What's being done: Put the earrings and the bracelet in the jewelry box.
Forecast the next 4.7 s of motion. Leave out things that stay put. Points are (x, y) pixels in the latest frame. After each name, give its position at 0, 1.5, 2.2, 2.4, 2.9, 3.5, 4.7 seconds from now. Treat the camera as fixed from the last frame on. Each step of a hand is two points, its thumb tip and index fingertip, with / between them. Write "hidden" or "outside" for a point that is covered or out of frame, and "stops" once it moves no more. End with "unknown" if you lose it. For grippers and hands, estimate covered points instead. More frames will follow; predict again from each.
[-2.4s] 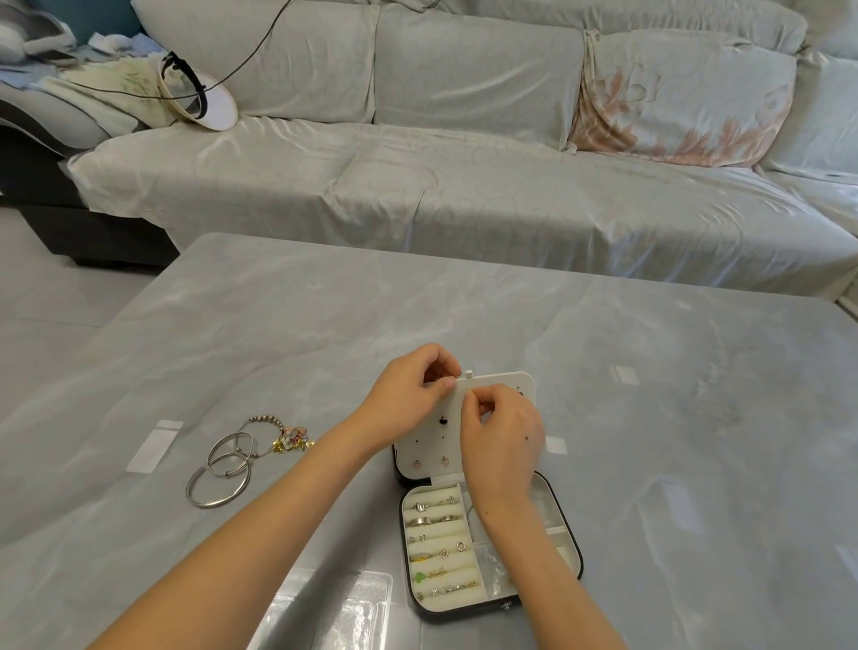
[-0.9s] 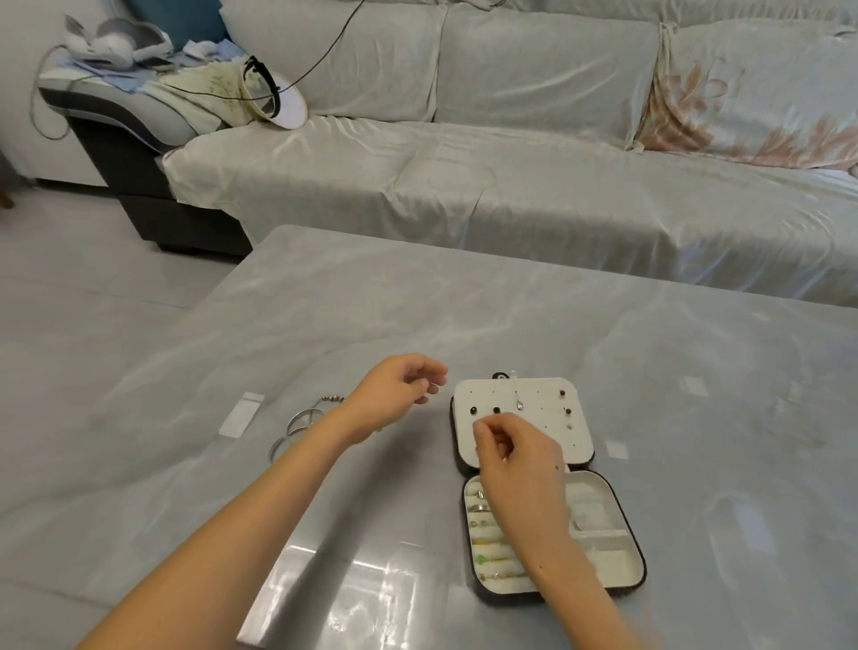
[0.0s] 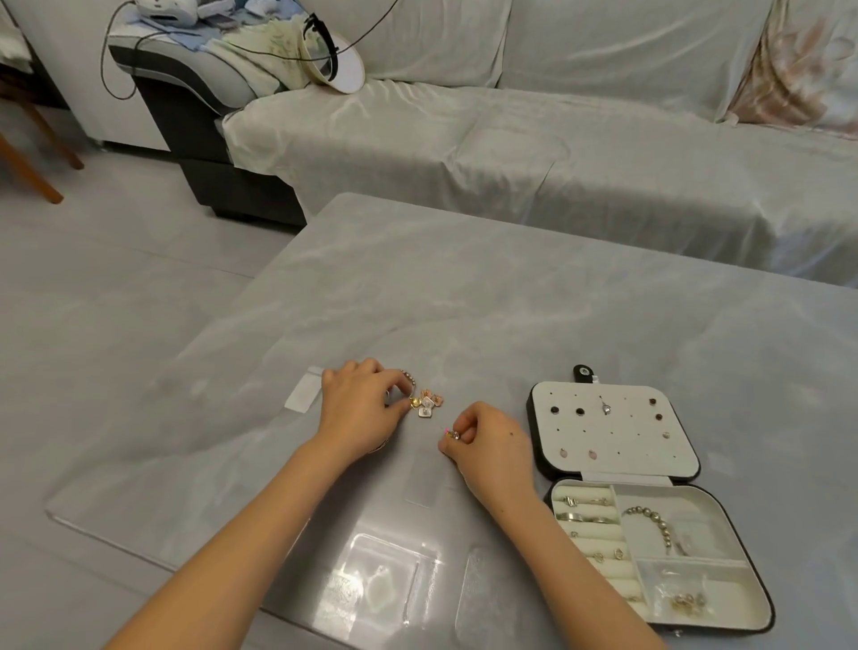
silver drop earring: (453, 434) (584, 443) (621, 465) (627, 461) (647, 439) (657, 438) (647, 401)
left hand: (413, 386)/(413, 379) (616, 444)/(618, 460) (642, 451)/(626, 463) (647, 445)/(637, 455) (683, 420)/(676, 429) (649, 394)/(647, 409) (634, 355)/(635, 361)
right hand: (444, 432)/(454, 428) (608, 457)/(633, 460) (652, 481)/(642, 469) (649, 471)/(635, 454) (674, 435)/(669, 444) (681, 426)/(682, 437) (672, 392)/(672, 410)

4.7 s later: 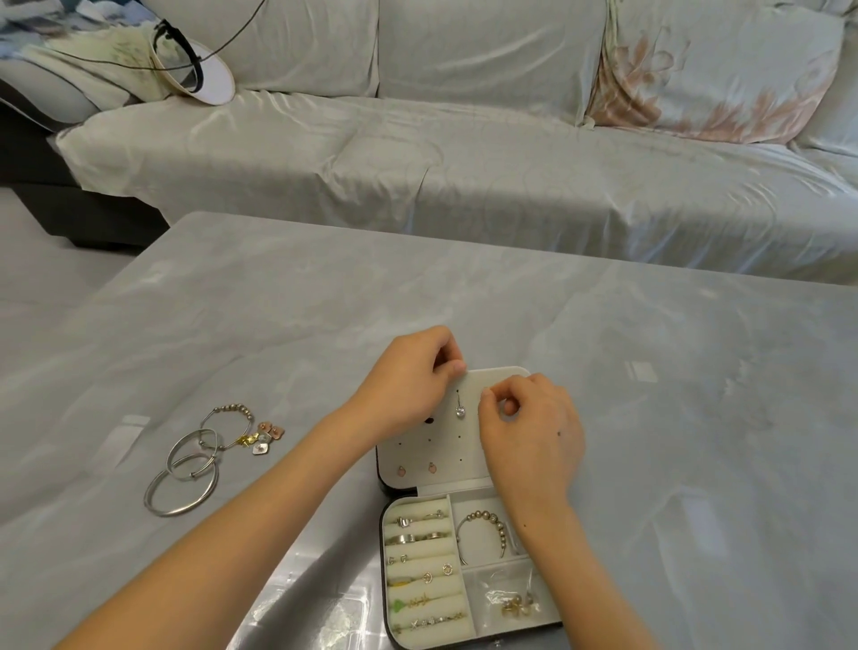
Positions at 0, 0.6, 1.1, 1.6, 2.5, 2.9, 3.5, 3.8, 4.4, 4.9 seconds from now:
silver drop earring: (488, 399) (490, 413) (482, 412) (474, 412) stops
thick silver bangle: (181, 488) (181, 488) (181, 488) (187, 493) (198, 501) (495, 527) (486, 528) stops
thin silver bangle: (194, 454) (194, 454) (194, 454) (189, 451) (179, 444) (388, 473) (480, 488) (471, 478) (475, 496) (487, 521)
small clear plastic bag: (529, 532) (529, 532) (529, 532) (529, 532) (529, 532) (529, 532) (529, 532) (533, 521) (552, 512) (539, 592)
left hand: (458, 358)/(457, 364) (465, 367)/(466, 374) (337, 399)/(360, 385) (223, 444)/(211, 449) (163, 421)/(163, 442) (366, 442)/(369, 462) (466, 452)/(462, 475) (457, 446)/(451, 469) (465, 458)/(457, 479) (504, 489)/(497, 479)
right hand: (496, 390)/(493, 409) (477, 408)/(525, 369) (379, 414)/(381, 428) (292, 443)/(287, 454) (226, 531)/(219, 531) (520, 528)/(514, 538) (520, 522)/(509, 489) (511, 525)/(499, 474) (552, 485)/(549, 461) (529, 574)/(514, 541)

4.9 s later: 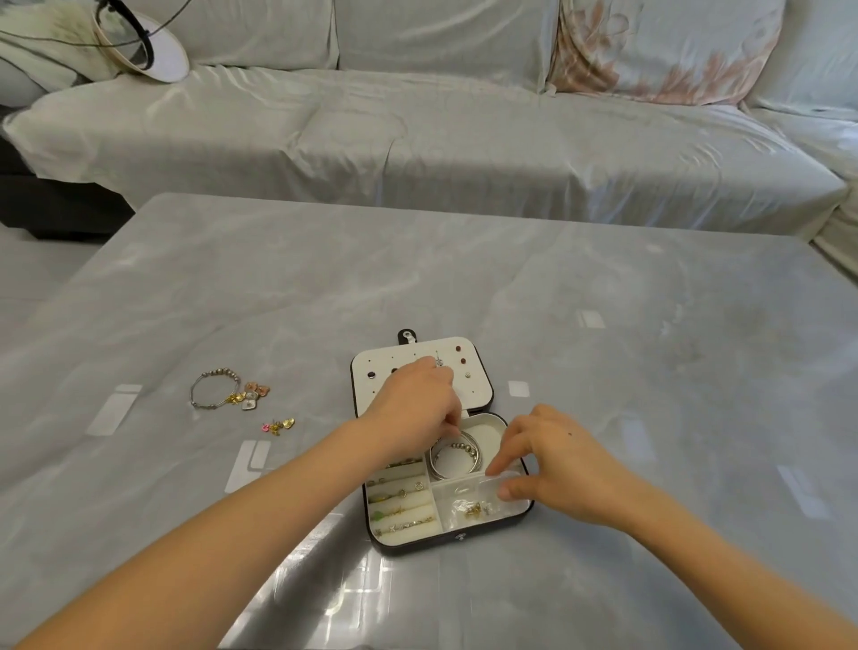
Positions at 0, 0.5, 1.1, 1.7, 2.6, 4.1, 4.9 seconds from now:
silver beaded bracelet: (214, 389) (214, 389) (217, 385) (469, 443) (454, 451) stops
white square earring: (251, 395) (251, 395) (251, 395) (251, 395) (244, 392) (399, 385) hidden
left hand: (466, 420)/(461, 414) (414, 394)/(408, 394) (214, 394)/(213, 399) (446, 409)/(454, 413) (253, 389)/(251, 392) (398, 389)/(400, 379) (343, 349)/(349, 344)
right hand: (485, 481)/(473, 458) (452, 456)/(453, 450) (325, 406)/(319, 413) (499, 401)/(494, 404) (311, 396)/(307, 403) (395, 373)/(393, 386) (423, 326)/(422, 336)

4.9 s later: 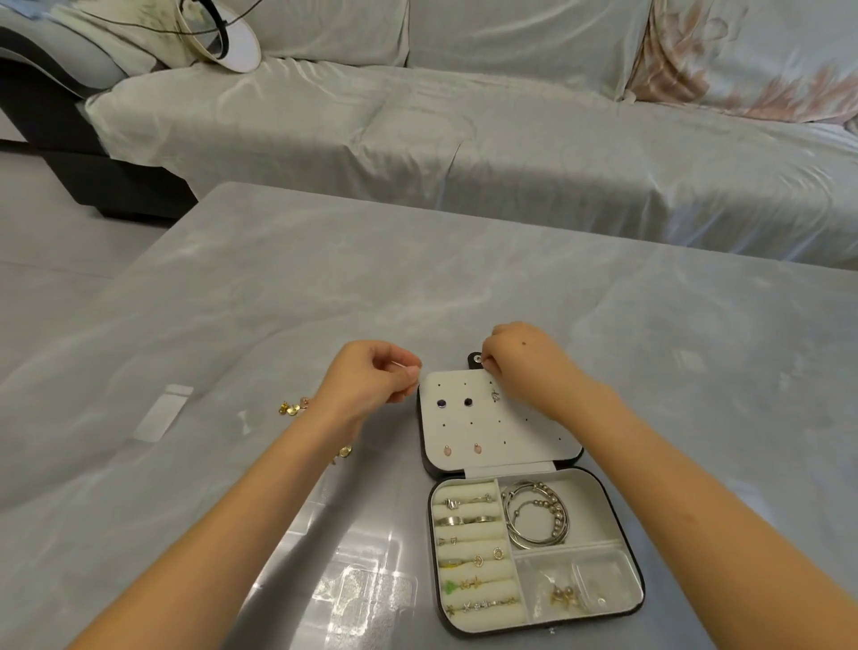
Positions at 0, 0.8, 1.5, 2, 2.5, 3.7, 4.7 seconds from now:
white hinged earring panel: (496, 421) (497, 417) (496, 429) (506, 456) (509, 457) (511, 459) (495, 420)
white square earring: hidden (449, 401) (447, 421) (456, 466) (456, 468) (456, 474) hidden
left hand: (411, 372)/(419, 367) (439, 380)/(444, 372) (451, 405)/(453, 393) (468, 437)/(476, 423) (465, 438)/(474, 424) (466, 448)/(474, 448) (303, 400)/(304, 402)
right hand: (499, 353)/(496, 363) (458, 385)/(457, 387) (453, 403)/(469, 398) (468, 435)/(485, 433) (466, 435)/(484, 433) (465, 439)/(486, 438) (444, 379)/(445, 369)

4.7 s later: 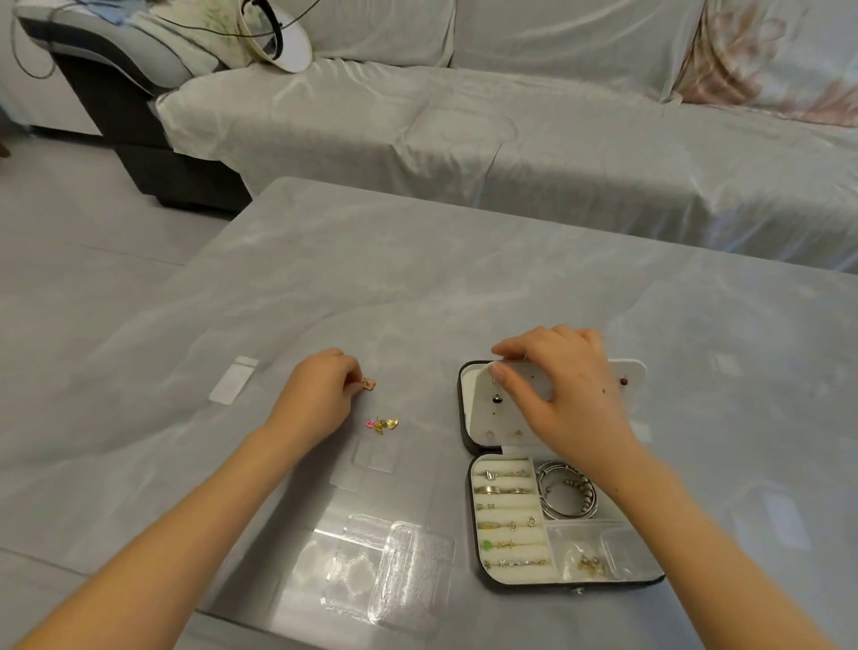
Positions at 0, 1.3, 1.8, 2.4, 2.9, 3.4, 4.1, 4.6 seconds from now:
white hinged earring panel: (536, 399) (546, 406) (550, 411) (548, 409) (549, 410) (554, 423) (565, 445) (561, 442)
white square earring: hidden (520, 355) (535, 385) (530, 385) (533, 386) (544, 404) (548, 443) (546, 440)
left hand: (354, 376)/(355, 379) (525, 342)/(517, 359) (515, 342)/(522, 354) (519, 351)/(520, 361) (520, 355)/(522, 362) (524, 360)/(529, 368) (546, 431)/(554, 446) (547, 421)/(560, 437)
right hand: (493, 359)/(491, 353) (518, 357)/(512, 358) (535, 381)/(537, 386) (525, 380)/(532, 386) (521, 381)/(532, 347) (533, 399)/(552, 389) (558, 436)/(558, 427) (557, 433)/(557, 424)

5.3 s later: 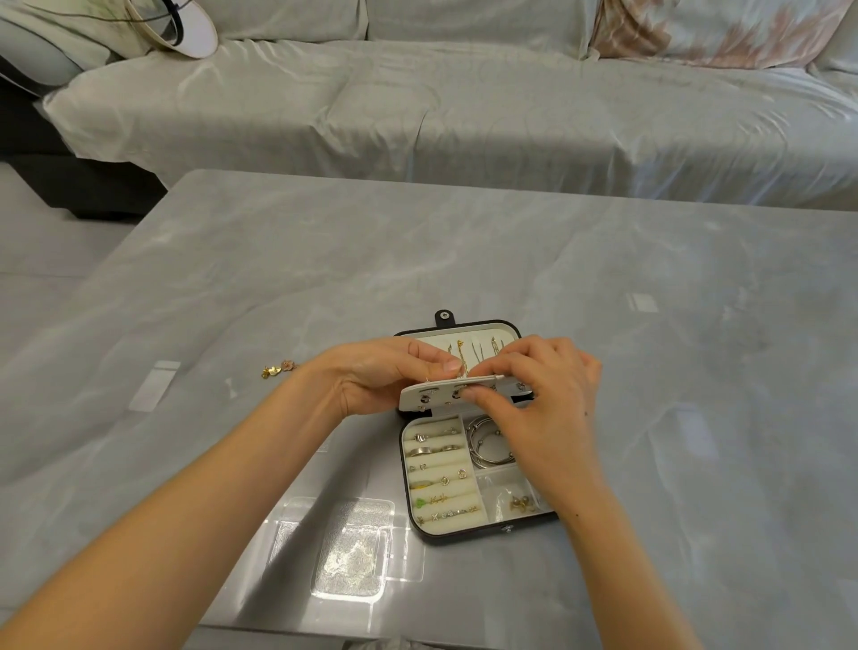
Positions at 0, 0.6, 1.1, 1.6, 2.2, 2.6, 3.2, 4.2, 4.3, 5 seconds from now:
white hinged earring panel: (469, 390) (468, 386) (469, 382) (467, 374) (458, 364) (454, 359) (447, 362) stops
white square earring: (460, 389) (460, 383) (459, 371) (456, 361) (447, 342) (426, 336) stops
small gold earring: (273, 370) (273, 370) (273, 370) (273, 370) (273, 370) (273, 370) (284, 364) (432, 352) (440, 349) (459, 361)
left hand: (465, 372)/(473, 387) (463, 381)/(461, 382) (452, 358)/(455, 365) (461, 349)/(454, 362) (434, 315)/(436, 337) (259, 339)/(268, 347) (275, 348)/(281, 353) (409, 350)/(414, 360) (339, 346)/(347, 352) (398, 342)/(392, 333)
right hand: (460, 381)/(466, 370) (460, 375)/(466, 364) (455, 357)/(464, 351) (454, 351)/(460, 340) (445, 335)/(453, 320) (426, 309)/(428, 292) (442, 400)/(429, 379) (430, 354)/(430, 348) (438, 353)/(437, 345) (465, 371)/(460, 362)

